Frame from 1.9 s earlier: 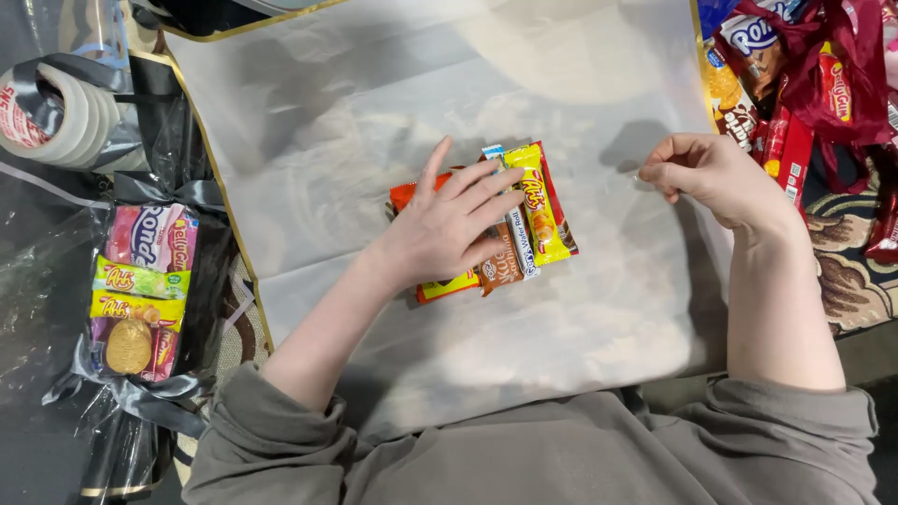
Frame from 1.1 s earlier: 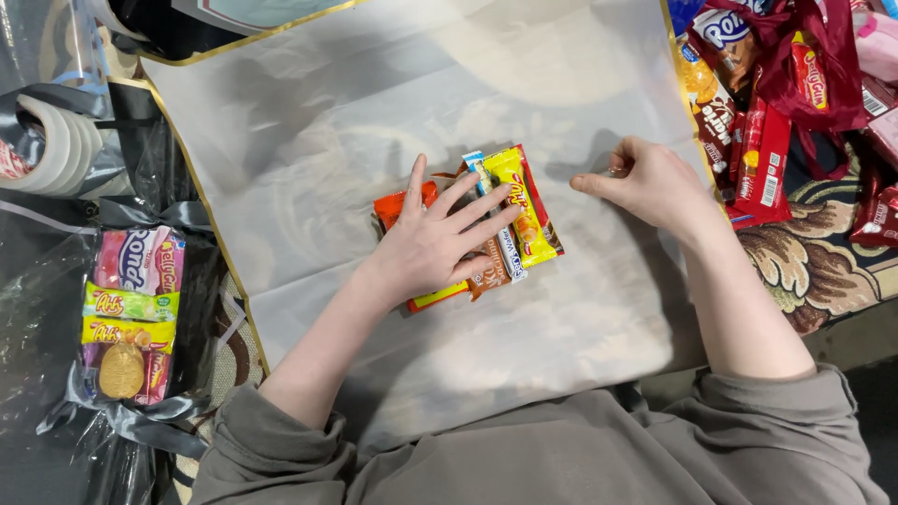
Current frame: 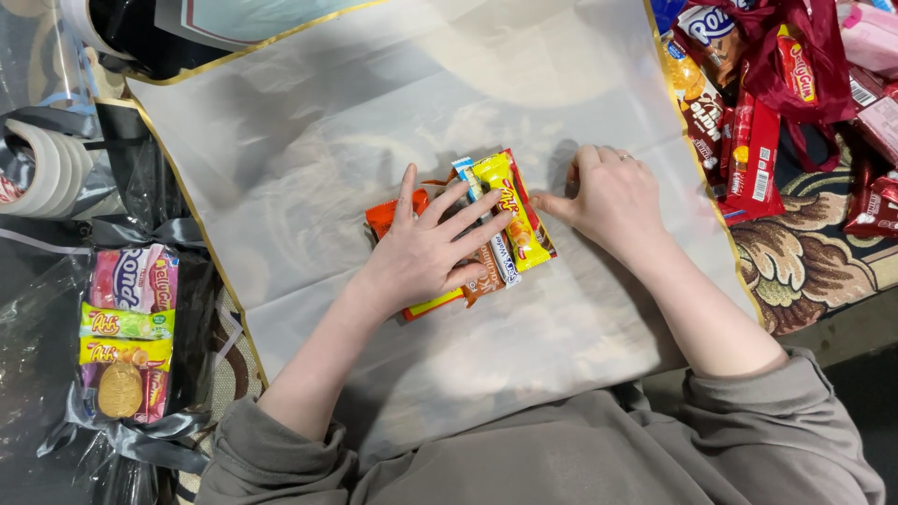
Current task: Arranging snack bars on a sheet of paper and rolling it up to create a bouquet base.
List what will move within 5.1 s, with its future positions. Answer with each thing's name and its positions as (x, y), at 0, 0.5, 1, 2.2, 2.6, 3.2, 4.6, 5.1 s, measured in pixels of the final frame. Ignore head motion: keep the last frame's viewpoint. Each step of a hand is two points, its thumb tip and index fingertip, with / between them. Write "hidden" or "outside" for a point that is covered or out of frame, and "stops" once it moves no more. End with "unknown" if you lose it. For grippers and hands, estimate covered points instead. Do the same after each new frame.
left hand: (491, 266)/(513, 216) (492, 267)/(515, 217) (487, 266)/(509, 213) (431, 299)/(396, 221) (429, 297)/(396, 220) (431, 298)/(395, 219) (429, 302)/(396, 219) (422, 296)/(382, 219)
right hand: (536, 201)/(581, 181) (539, 204)/(577, 177) (557, 182)/(571, 187) (450, 286)/(470, 200) (483, 280)/(483, 231) (483, 276)/(484, 196) (476, 298)/(447, 213) (465, 297)/(435, 222)

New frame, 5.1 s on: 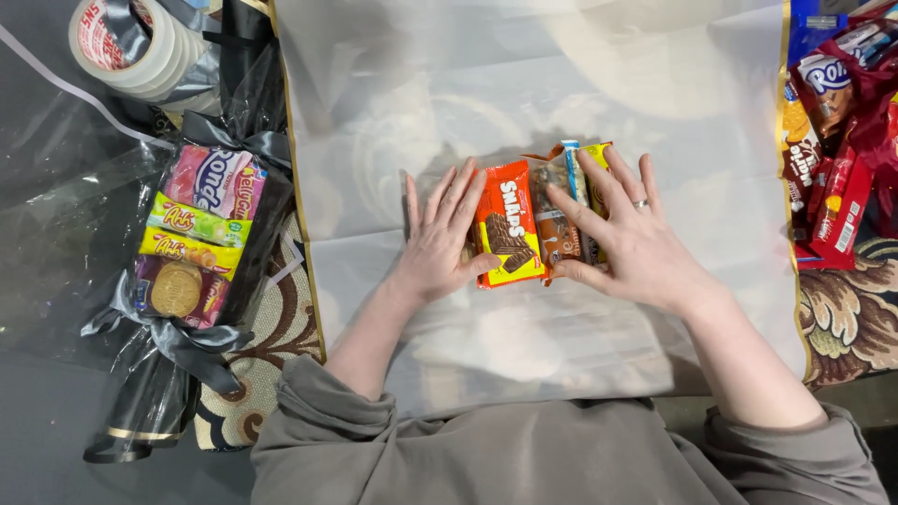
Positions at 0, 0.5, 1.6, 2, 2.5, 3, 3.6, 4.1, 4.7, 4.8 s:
left hand: (504, 260)/(481, 176) (507, 260)/(489, 181) (505, 265)/(480, 176) (466, 227)/(458, 175) (467, 268)/(469, 224) (472, 269)/(470, 223) (474, 270)/(465, 222) stops
right hand: (554, 269)/(549, 188) (560, 281)/(554, 173) (574, 282)/(565, 157) (551, 292)/(545, 174) (628, 248)/(630, 181) (622, 257)/(625, 188) (634, 250)/(634, 184) (637, 245)/(634, 184) (637, 238)/(635, 181) (652, 234)/(644, 181)

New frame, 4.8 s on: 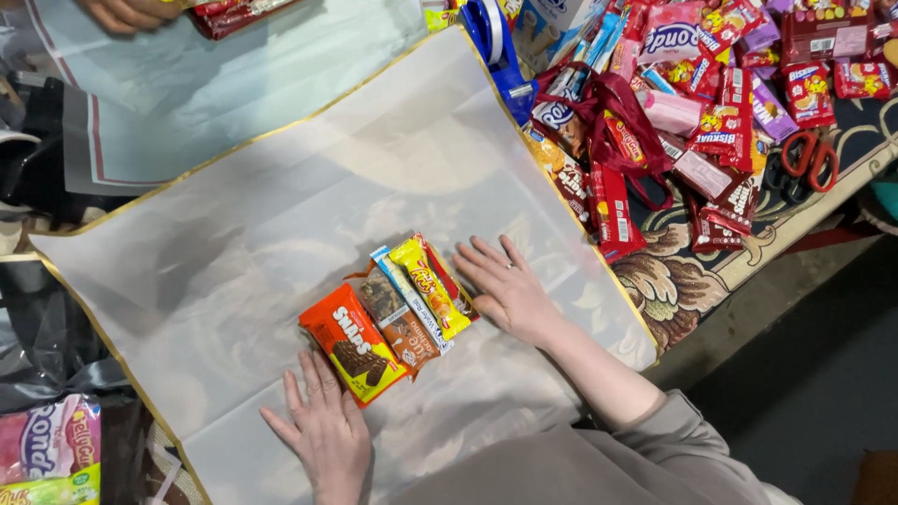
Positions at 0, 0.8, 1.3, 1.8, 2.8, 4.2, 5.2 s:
small red Biskuat packet: (688, 77) (697, 116) (631, 131) (599, 158) (452, 354) (435, 430) (437, 431)
maroon satin ribbon: (619, 132) (619, 132) (619, 132) (594, 128) (533, 210) hidden (599, 119)
left hand: (345, 395)/(316, 355) (344, 395)/(315, 355) (348, 395)/(314, 358) (353, 394)/(318, 359) (372, 421)/(355, 390) (433, 411)/(427, 368) (436, 408)/(426, 360)
right hand: (473, 304)/(455, 258) (689, 135)/(712, 112) (638, 139)/(656, 122) (619, 155)/(625, 159) (468, 334)/(476, 333) unknown

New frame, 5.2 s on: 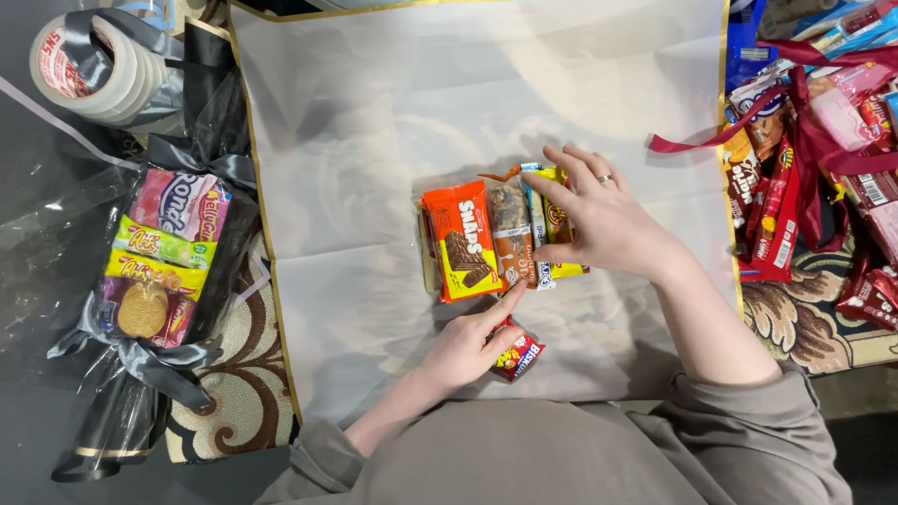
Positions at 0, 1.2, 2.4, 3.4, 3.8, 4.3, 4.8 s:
small red Biskuat packet: (514, 351) (513, 349) (550, 335) (556, 332) (557, 332) (555, 336) (575, 311)
left hand: (515, 331)/(523, 284) (516, 330)/(524, 283) (556, 297)/(550, 229) (562, 294)/(549, 230) (563, 293)/(551, 228) (563, 304)/(548, 228) (558, 292)/(553, 232)
right hand: (536, 259)/(528, 179) (553, 277)/(537, 235) (592, 266)/(568, 225) (590, 258)/(566, 220) (588, 264)/(567, 221) (588, 263)/(579, 217) (590, 304)/(579, 279)

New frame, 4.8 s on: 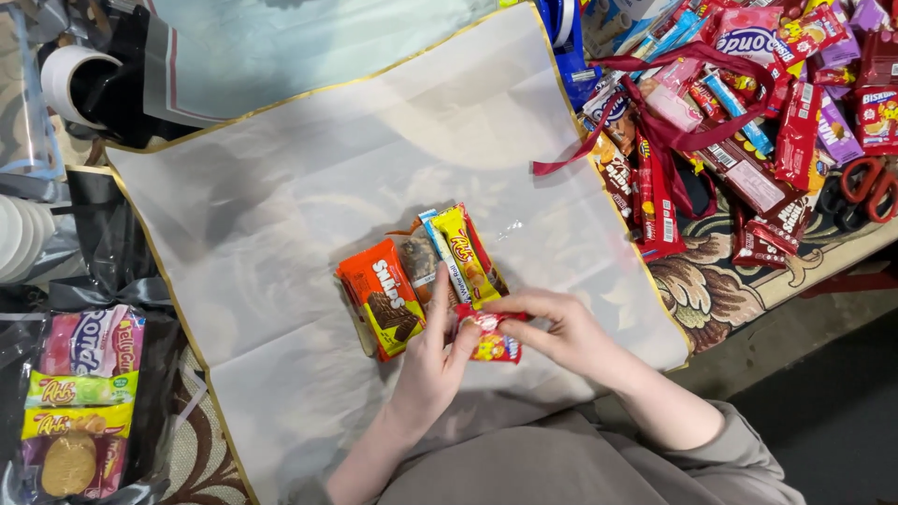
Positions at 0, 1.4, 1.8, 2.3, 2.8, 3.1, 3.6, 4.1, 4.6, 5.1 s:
brown Ronde cookie packet: (613, 114) (631, 168) (439, 346) (381, 300) (382, 299) (382, 297) (382, 300) (372, 287) (378, 276) (444, 301)
left hand: (471, 325)/(452, 272) (379, 322)/(388, 306) (427, 350)/(408, 314) (365, 284)/(345, 256) (404, 320)/(375, 285) (403, 321)/(372, 284) (367, 306)/(346, 287) (343, 285)/(349, 281) (382, 297)/(356, 249) (425, 328)/(407, 314)
right hand: (503, 328)/(489, 307) (654, 195)/(648, 196) (468, 371)/(459, 323) (426, 323)/(425, 298) (433, 320)/(425, 295) (468, 296)/(462, 273) (427, 324)/(428, 302) (415, 315)/(411, 307) (462, 259)/(457, 245) (479, 304)/(479, 257)

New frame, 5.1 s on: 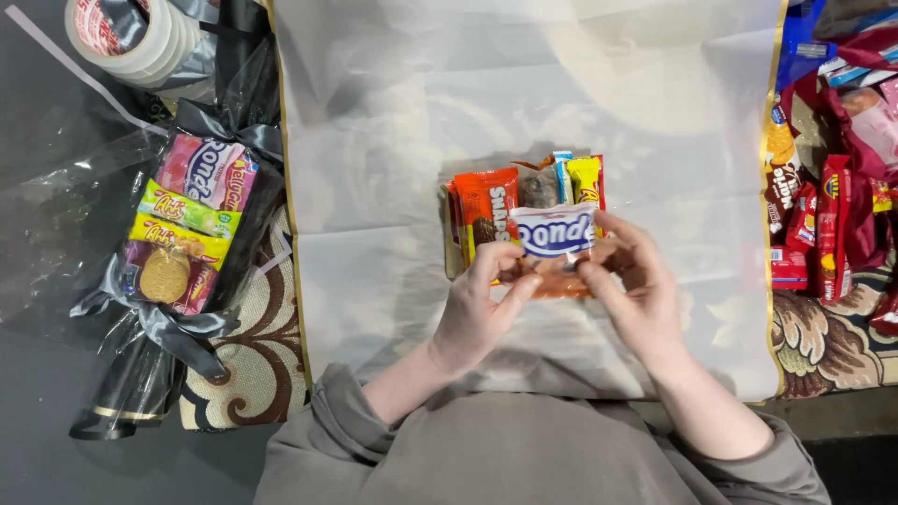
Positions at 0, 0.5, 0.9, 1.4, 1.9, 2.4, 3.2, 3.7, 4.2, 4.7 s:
stacked bundle of snack packets: (526, 217) (526, 217) (526, 217) (526, 217) (524, 211) (524, 205) stops
white wrapping sheet with gold edge: (528, 171) (528, 171) (528, 171) (528, 171) (528, 171) (528, 171) (525, 182) (525, 181) (516, 168) (502, 163)
brown Ronde cookie packet: (556, 250) (849, 149) (821, 145) stops
left hand: (527, 269)/(513, 249) (435, 207)/(418, 164) (441, 212)/(423, 165) (436, 192)/(420, 146) (518, 274)/(506, 214) (508, 271)/(511, 218) (468, 386)/(493, 352) (425, 364)/(450, 339) (417, 337)/(420, 327) (493, 329)/(514, 321)
right hand: (586, 265)/(605, 216) (809, 176)/(867, 140) (671, 197)/(689, 149) (666, 178)/(684, 131) (540, 277)/(559, 213) (532, 269)/(527, 229) (564, 384)/(537, 370) (585, 360)/(578, 319) (609, 331)/(606, 305) (574, 284)/(596, 283)

